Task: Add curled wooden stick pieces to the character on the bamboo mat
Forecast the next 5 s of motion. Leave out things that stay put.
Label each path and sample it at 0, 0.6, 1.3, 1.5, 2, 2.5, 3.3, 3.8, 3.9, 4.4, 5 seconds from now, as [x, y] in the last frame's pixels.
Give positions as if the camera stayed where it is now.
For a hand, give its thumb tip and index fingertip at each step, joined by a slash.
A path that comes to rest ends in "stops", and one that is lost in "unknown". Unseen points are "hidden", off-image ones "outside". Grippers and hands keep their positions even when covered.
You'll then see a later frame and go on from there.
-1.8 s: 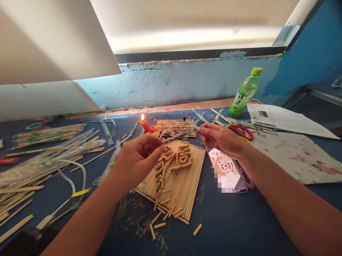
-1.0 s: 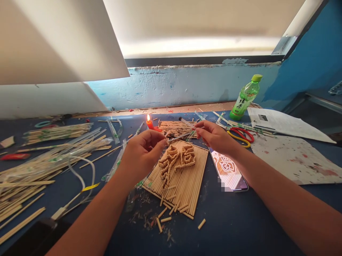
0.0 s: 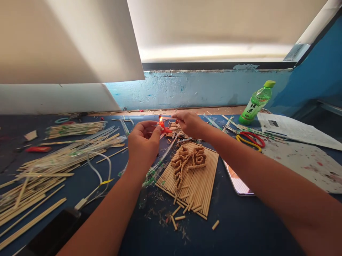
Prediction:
translucent glue stick with burnt tip: [169, 118] [168, 116] [168, 116] [168, 116] [168, 117] [169, 117] [208, 122] [204, 131] [203, 132] [198, 140] [199, 140]
short wooden stick piece: [161, 127] [160, 127] [157, 125] [157, 125] [159, 125] [160, 126] [180, 135] [181, 135] [181, 134] [183, 136] [183, 136]
left hand: [164, 127]/[158, 125] [164, 128]/[159, 127] [161, 126]/[156, 125] [162, 126]/[156, 126] [163, 127]/[158, 126] [165, 127]/[159, 126] [181, 136]/[178, 137] [181, 136]/[178, 138] [182, 136]/[179, 138] stops
right hand: [178, 122]/[171, 119] [179, 117]/[172, 115] [180, 117]/[172, 116] [179, 118]/[173, 116] [179, 118]/[172, 116] [179, 118]/[173, 116] [217, 128]/[212, 131] [216, 133]/[211, 140] [214, 135]/[210, 144] [211, 141]/[207, 151] [211, 141]/[206, 152]

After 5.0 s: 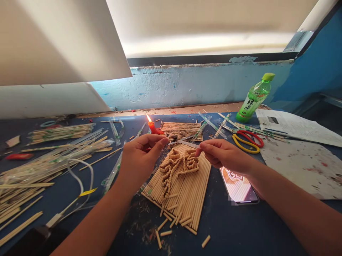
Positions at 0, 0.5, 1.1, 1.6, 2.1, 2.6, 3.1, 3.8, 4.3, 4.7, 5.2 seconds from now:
translucent glue stick with burnt tip: [188, 144] [199, 130] [191, 142] [194, 135] [190, 141] [185, 146] [209, 121] [211, 122] [212, 118] stops
short wooden stick piece: [169, 140] [170, 141] [171, 141] [167, 139] [170, 141] [173, 142] [169, 143] [179, 182] [178, 178] stops
left hand: [168, 141]/[167, 140] [169, 143]/[168, 142] [170, 142]/[168, 142] [167, 140]/[165, 142] [170, 143]/[169, 140] [172, 146]/[172, 142] [169, 146]/[168, 145] [177, 180]/[175, 186] [175, 178]/[175, 184] [176, 180]/[176, 185] [175, 179]/[176, 182]
right hand: [201, 145]/[196, 157] [208, 134]/[207, 146] [202, 143]/[199, 158] [207, 141]/[209, 155] [199, 148]/[194, 148] [196, 153]/[190, 151] [217, 128]/[215, 123] stops

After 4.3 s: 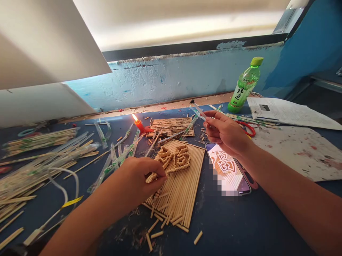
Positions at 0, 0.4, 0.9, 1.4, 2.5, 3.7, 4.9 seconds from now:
left hand: [163, 178]/[163, 184] [164, 180]/[165, 185] [164, 179]/[165, 182] [162, 179]/[171, 179] [164, 177]/[169, 182] [168, 176]/[160, 183] [165, 177]/[162, 184]

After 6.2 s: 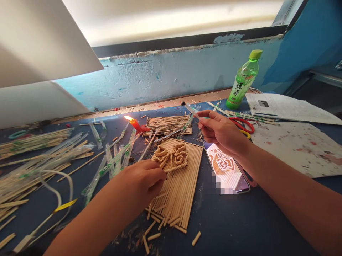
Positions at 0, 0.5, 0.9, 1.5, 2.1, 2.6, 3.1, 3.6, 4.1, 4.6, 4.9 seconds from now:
translucent glue stick with burnt tip: [192, 111] [191, 111] [191, 111] [191, 112] [191, 111] [190, 112] [188, 115] [146, 115] [134, 117] stops
short wooden stick piece: hidden hidden hidden hidden hidden hidden [155, 168] [161, 159] [158, 161] [151, 155] [148, 153]
left hand: [161, 178]/[166, 185] [160, 178]/[164, 187] [160, 177]/[163, 186] [161, 177]/[164, 184] [160, 187]/[161, 191] [159, 191]/[156, 203] [156, 166]/[156, 168] [162, 161]/[163, 160] [156, 164]/[160, 165] [151, 158]/[154, 156] [148, 156]/[151, 154]
right hand: [199, 121]/[198, 117] [199, 121]/[198, 117] [199, 120]/[198, 117] [199, 121]/[198, 117] [199, 121]/[198, 117] [198, 121]/[197, 118] [197, 122]/[194, 120] [156, 117]/[153, 117] [143, 117]/[142, 120] stops

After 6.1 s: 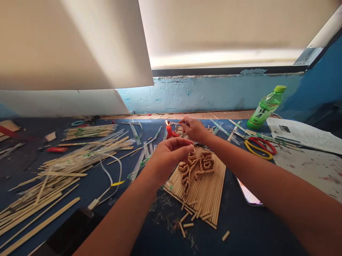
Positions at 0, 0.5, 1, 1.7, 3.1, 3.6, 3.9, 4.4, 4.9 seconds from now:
translucent glue stick with burnt tip: [175, 123] [177, 122] [222, 137] [210, 146] [210, 147] [221, 137] [216, 138] [211, 140] hidden
left hand: [196, 149]/[193, 145] [199, 156]/[198, 150] [194, 146]/[191, 144] [200, 149]/[195, 147] [200, 149]/[196, 148] [199, 151]/[196, 148] [198, 151]/[195, 149] [197, 150]/[193, 148] [200, 151]/[195, 151]
right hand: [182, 125]/[179, 126] [184, 124]/[180, 126] [226, 138]/[220, 141] [221, 150]/[214, 150] [222, 148]/[216, 153] [227, 140]/[224, 141] [224, 140]/[221, 141] [216, 142]/[214, 142] [211, 150]/[206, 145]

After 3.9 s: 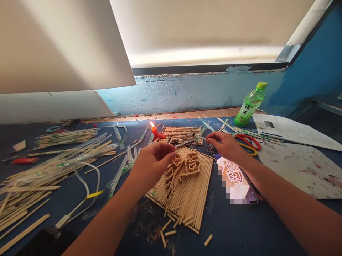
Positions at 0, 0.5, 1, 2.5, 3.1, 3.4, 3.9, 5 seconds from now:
short wooden stick piece: [177, 152] [175, 150] [179, 152] [178, 183] [177, 181] [177, 182] [177, 182] [181, 179]
left hand: [179, 154]/[177, 151] [178, 153]/[176, 151] [181, 154]/[177, 154] [173, 155]/[176, 152] [174, 156]/[177, 154] [174, 157]/[178, 154] [174, 157]/[178, 154] [181, 167]/[178, 174]
right hand: [210, 139]/[208, 140] [202, 142]/[201, 142] [193, 151]/[188, 147] [184, 186]/[180, 186] [184, 185]/[181, 187] [182, 185]/[181, 188] [183, 183]/[180, 186] [187, 188]/[186, 188]

